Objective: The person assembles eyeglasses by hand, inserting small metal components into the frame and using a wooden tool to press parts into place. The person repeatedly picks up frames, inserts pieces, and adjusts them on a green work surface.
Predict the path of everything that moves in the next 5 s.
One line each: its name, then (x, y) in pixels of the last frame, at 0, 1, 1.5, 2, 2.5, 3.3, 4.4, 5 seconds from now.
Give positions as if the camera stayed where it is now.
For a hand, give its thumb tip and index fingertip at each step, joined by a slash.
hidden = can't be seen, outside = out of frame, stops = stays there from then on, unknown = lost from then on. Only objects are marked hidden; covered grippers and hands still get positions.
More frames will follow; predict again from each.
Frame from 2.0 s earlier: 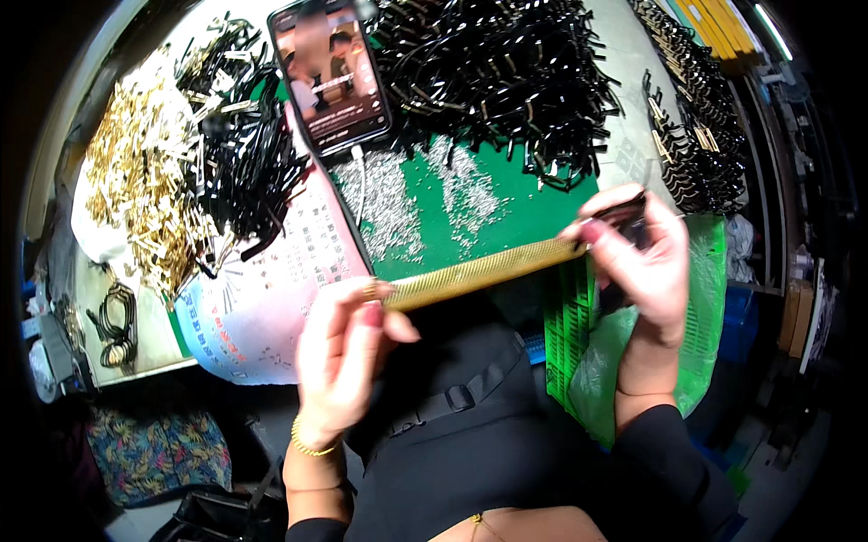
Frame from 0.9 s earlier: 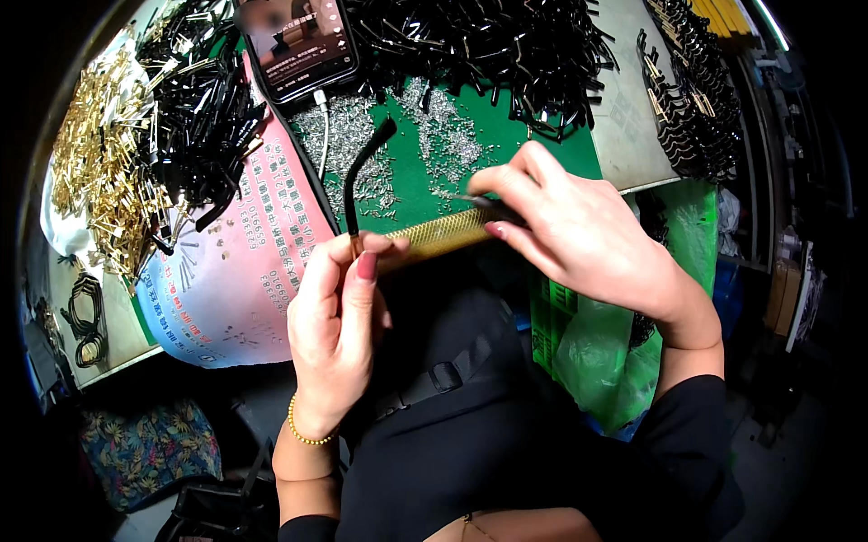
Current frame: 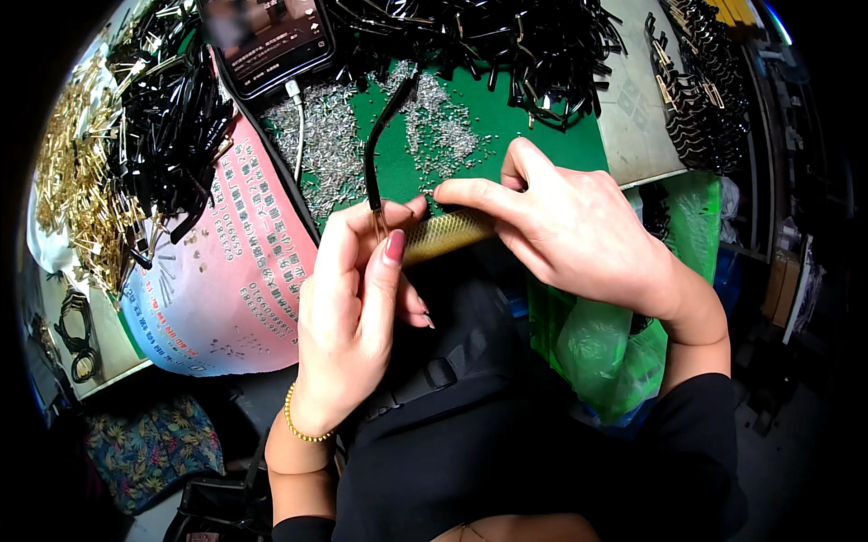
black electric screwdriver: hidden (467, 262) (472, 256) (321, 220) (352, 196) (582, 189) hidden hidden
black temple arm: (372, 146) (345, 161) (374, 150) (188, 250) (160, 214) (260, 262) (310, 260) (298, 260)
black temple arm: hidden hidden hidden hidden hidden hidden (279, 159) (297, 157)
gold metal hinge piece: (380, 225) (341, 239) (354, 235) (220, 285) hidden hidden hidden hidden
gold metal hinge piece: hidden hidden hidden hidden hidden (212, 259) (330, 242) (320, 241)
left hand: (388, 237)/(395, 211) (352, 256)/(361, 231) (360, 253)/(351, 220) (233, 292)/(205, 255) (165, 235)/(152, 238) (219, 272)/(224, 251) (338, 258)/(349, 218) (323, 264)/(330, 223)
right hand: (509, 223)/(459, 189) (441, 279)/(380, 225) (430, 270)/(391, 222) (291, 240)/(328, 206) (331, 229)/(329, 192) (525, 192)/(537, 188) (498, 219)/(458, 186) (488, 220)/(436, 185)

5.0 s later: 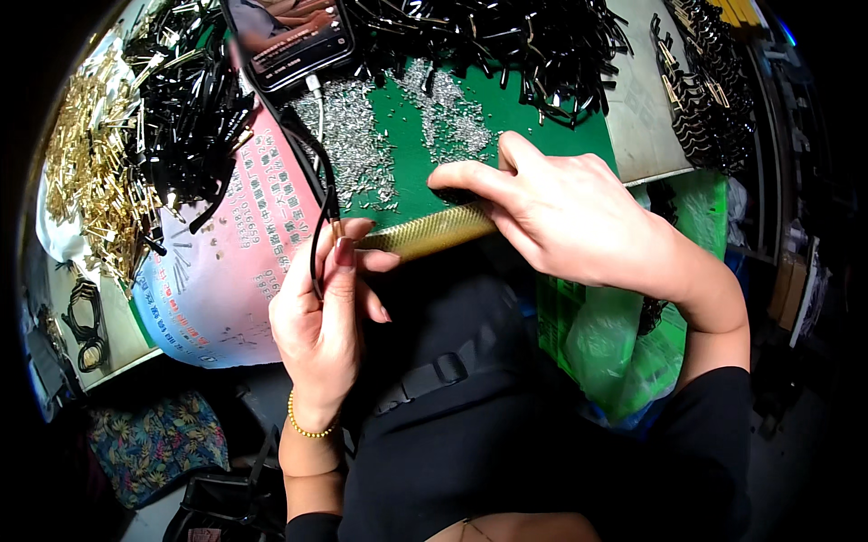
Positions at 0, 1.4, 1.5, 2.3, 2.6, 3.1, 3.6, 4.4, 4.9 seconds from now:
black temple arm: (316, 248) (210, 238) (207, 243) (323, 223) (344, 216) (172, 206) (250, 204) (272, 200) (286, 198)
black temple arm: (317, 149) (171, 202) (167, 204) (343, 146) (363, 153) (129, 184) (183, 194) (274, 198) (231, 173)
black eyeglass frame front: hidden outside outside (323, 278) (328, 274) (311, 259) (347, 316) stops
gold metal hinge piece: (338, 230) hidden hidden hidden hidden hidden (278, 221) (286, 217) (292, 214)
left hand: (341, 253)/(348, 214) (233, 250)/(235, 218) (228, 253)/(231, 221) (312, 238)/(325, 211) (328, 230)/(340, 205) (206, 192)/(213, 164) (273, 226)/(279, 211) (291, 240)/(288, 213) (290, 234)/(285, 222)
right hand: (501, 213)/(452, 179) outside outside (489, 222)/(440, 192) (484, 214)/(429, 181) (484, 211)/(410, 166) (433, 259)/(352, 237) (424, 251)/(344, 241) (419, 240)/(333, 225)

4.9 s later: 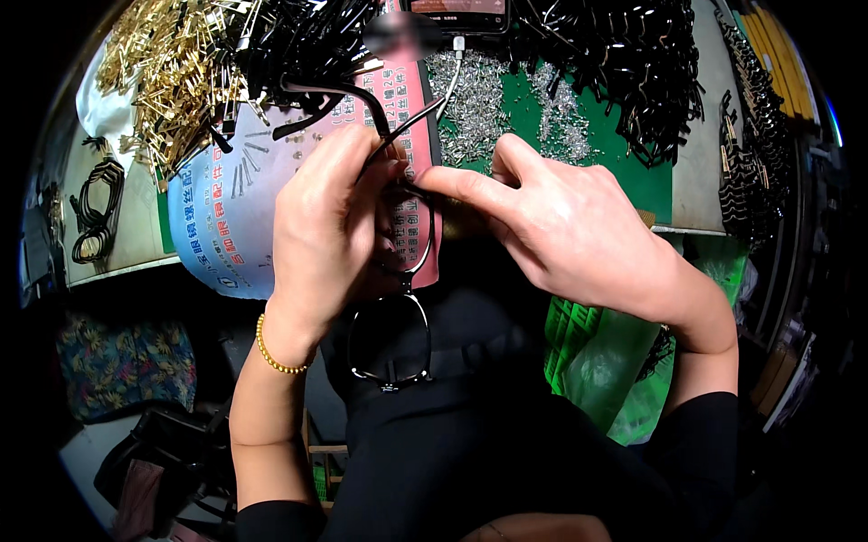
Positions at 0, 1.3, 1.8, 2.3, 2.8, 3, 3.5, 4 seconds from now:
black electric screwdriver: (468, 211) (533, 191) (558, 197) (543, 193) (542, 200) (554, 192) hidden hidden
black temple arm: (393, 135) (388, 133) (388, 140) (385, 123) (384, 108) (303, 44) (159, 161) (393, 392)
black temple arm: (346, 89) (340, 89) (343, 84) (345, 80) (320, 79) (301, 55) outside outside
black eyeglass frame front: (406, 280) (406, 283) (407, 278) (400, 283) (403, 277) (394, 146) stops
gold metal hinge piece: hidden hidden hidden hidden hidden hidden (255, 197) (414, 315)
gold metal hinge piece: (392, 153) hidden hidden (394, 142) (369, 98) (358, 80) (332, 35) (331, 35)
left hand: (382, 173)/(385, 158) (376, 176)/(387, 142) (377, 181)/(390, 152) (384, 163)/(386, 149) (372, 153)/(376, 123) (331, 54)/(343, 28) (193, 168)/(219, 123) (417, 275)/(406, 271)
right hand: (508, 218)/(437, 177) (461, 194)/(451, 158) (469, 213)/(462, 172) (481, 195)/(465, 161) (497, 201)/(494, 158) (561, 206)/(539, 167) (554, 226)/(508, 182) (546, 233)/(484, 174)

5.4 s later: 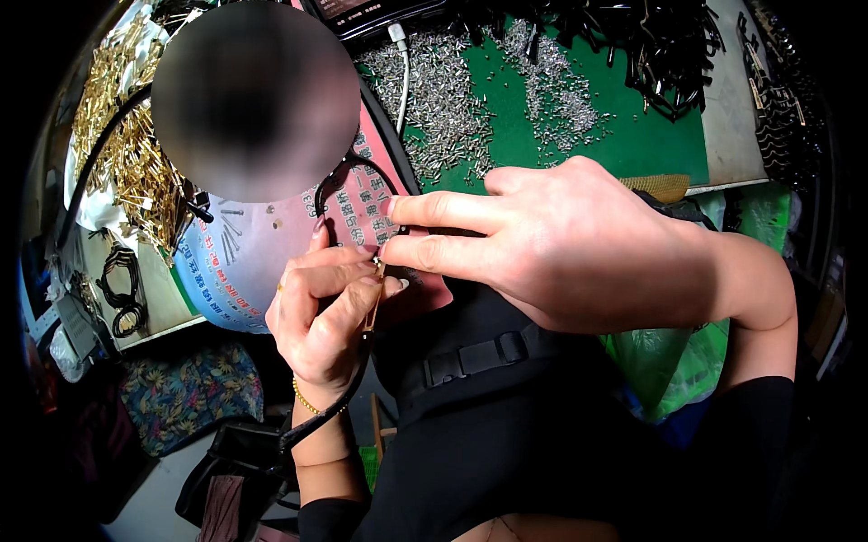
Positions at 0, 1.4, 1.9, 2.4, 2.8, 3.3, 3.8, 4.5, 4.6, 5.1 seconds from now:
black electric screwdriver: hidden (721, 137) (715, 159) (697, 149) (706, 136) (718, 161) (673, 250) (629, 247) (627, 253) (596, 273)
black temple arm: (339, 404) (153, 345) hidden hidden hidden hidden hidden hidden hidden hidden
stack of assembled eyeglasses: (121, 290) (121, 290) (137, 294) hidden (790, 80) hidden hidden hidden hidden hidden
black temple arm: hidden hidden hidden hidden hidden hidden (624, 227) (562, 238) (559, 242) (509, 269)
gold metal hinge piece: hidden hidden hidden hidden hidden hidden (185, 224) (172, 256) (190, 251) (467, 275)
left hand: (381, 275)/(371, 275) (167, 247)/(147, 246) (129, 287)/(118, 307) unknown
right hand: (497, 259)/(415, 248) (704, 76)/(707, 67) (704, 84)/(703, 88) (697, 93)/(682, 102) (698, 93)/(685, 99) (722, 115)/(708, 92) (623, 238)/(636, 229) (575, 258)/(550, 227) (568, 264)/(539, 232) (531, 294)/(510, 259)

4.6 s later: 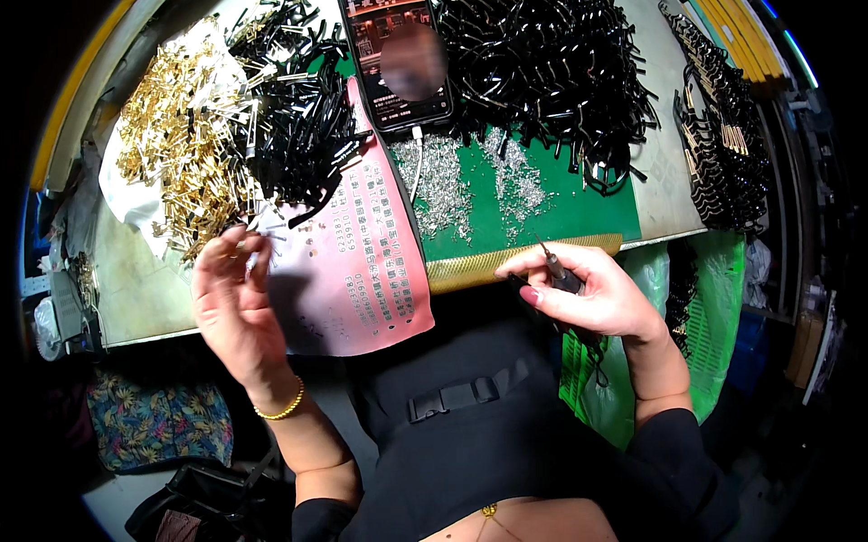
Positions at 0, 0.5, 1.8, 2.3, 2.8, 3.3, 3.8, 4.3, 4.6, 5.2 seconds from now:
black electric screwdriver: (567, 283) (543, 294) hidden (531, 285) (517, 284) (433, 179) (556, 253) (609, 260) (573, 265) (573, 274)
black temple arm: (518, 279) (483, 296) (413, 197) (443, 196) (466, 205) (184, 243) (221, 208) (202, 217) (468, 388) (485, 385)
black temple arm: hidden hidden hidden hidden hidden hidden (516, 234) (580, 237) (562, 236) (555, 251)
gold metal hinge piece: (244, 252) (453, 302) (414, 259) (427, 253) (438, 258) hidden hidden hidden hidden hidden
left hand: (220, 268)/(225, 239) (436, 308)/(445, 295) (420, 270)/(424, 248) (432, 264)/(442, 251) (429, 274)/(427, 245) (204, 279)/(193, 265) (195, 221)/(189, 208) (192, 216)/(195, 194) (468, 316)/(468, 314) (488, 317)/(489, 309)
right hand: (524, 293)/(504, 274) (498, 310)/(484, 288) (557, 260)/(522, 230) (505, 281)/(471, 248) (484, 293)/(471, 248) (373, 207)/(364, 193) (506, 278)/(519, 261) (565, 256)/(562, 247) (524, 260)/(525, 251) (526, 269)/(529, 264)

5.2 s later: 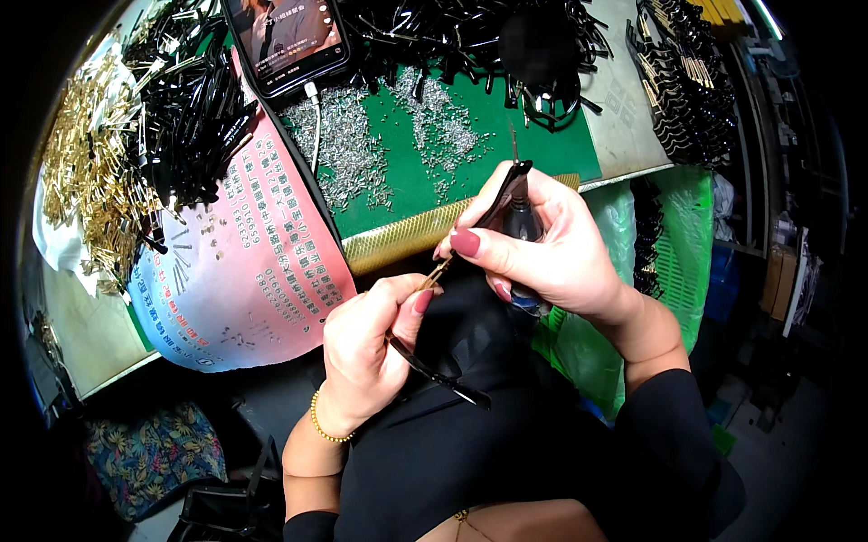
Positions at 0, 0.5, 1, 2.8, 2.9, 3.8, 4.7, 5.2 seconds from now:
black electric screwdriver: (522, 233) (526, 233) (510, 247) (480, 255) (485, 245) (363, 287) hidden hidden
black temple arm: (437, 375) (438, 389) (448, 375) hidden hidden (237, 239) (260, 203) (273, 184)
black temple arm: (495, 206) (506, 204) (486, 234) (390, 190) (384, 189) (199, 189) (99, 231) (194, 185)
black eyeglass frame front: hidden hidden hidden hidden hidden (329, 326) (307, 245) (342, 316)
gold metal hinge piece: (437, 274) (443, 282) (437, 283) hidden hidden hidden hidden (275, 215)
left hand: (427, 295)/(426, 285) (437, 296)/(438, 282) (426, 295)/(430, 277) (365, 251)/(372, 216) (336, 254)/(338, 220) (238, 251)/(236, 218) (185, 211)/(184, 189) (272, 231)/(272, 205)
right hand: (459, 234)/(464, 226) (473, 233)/(475, 230) (460, 269)/(465, 245) (450, 265)/(443, 198) (461, 243)/(457, 183) (317, 318)/(319, 292) (461, 226)/(397, 192) (441, 241)/(365, 211)

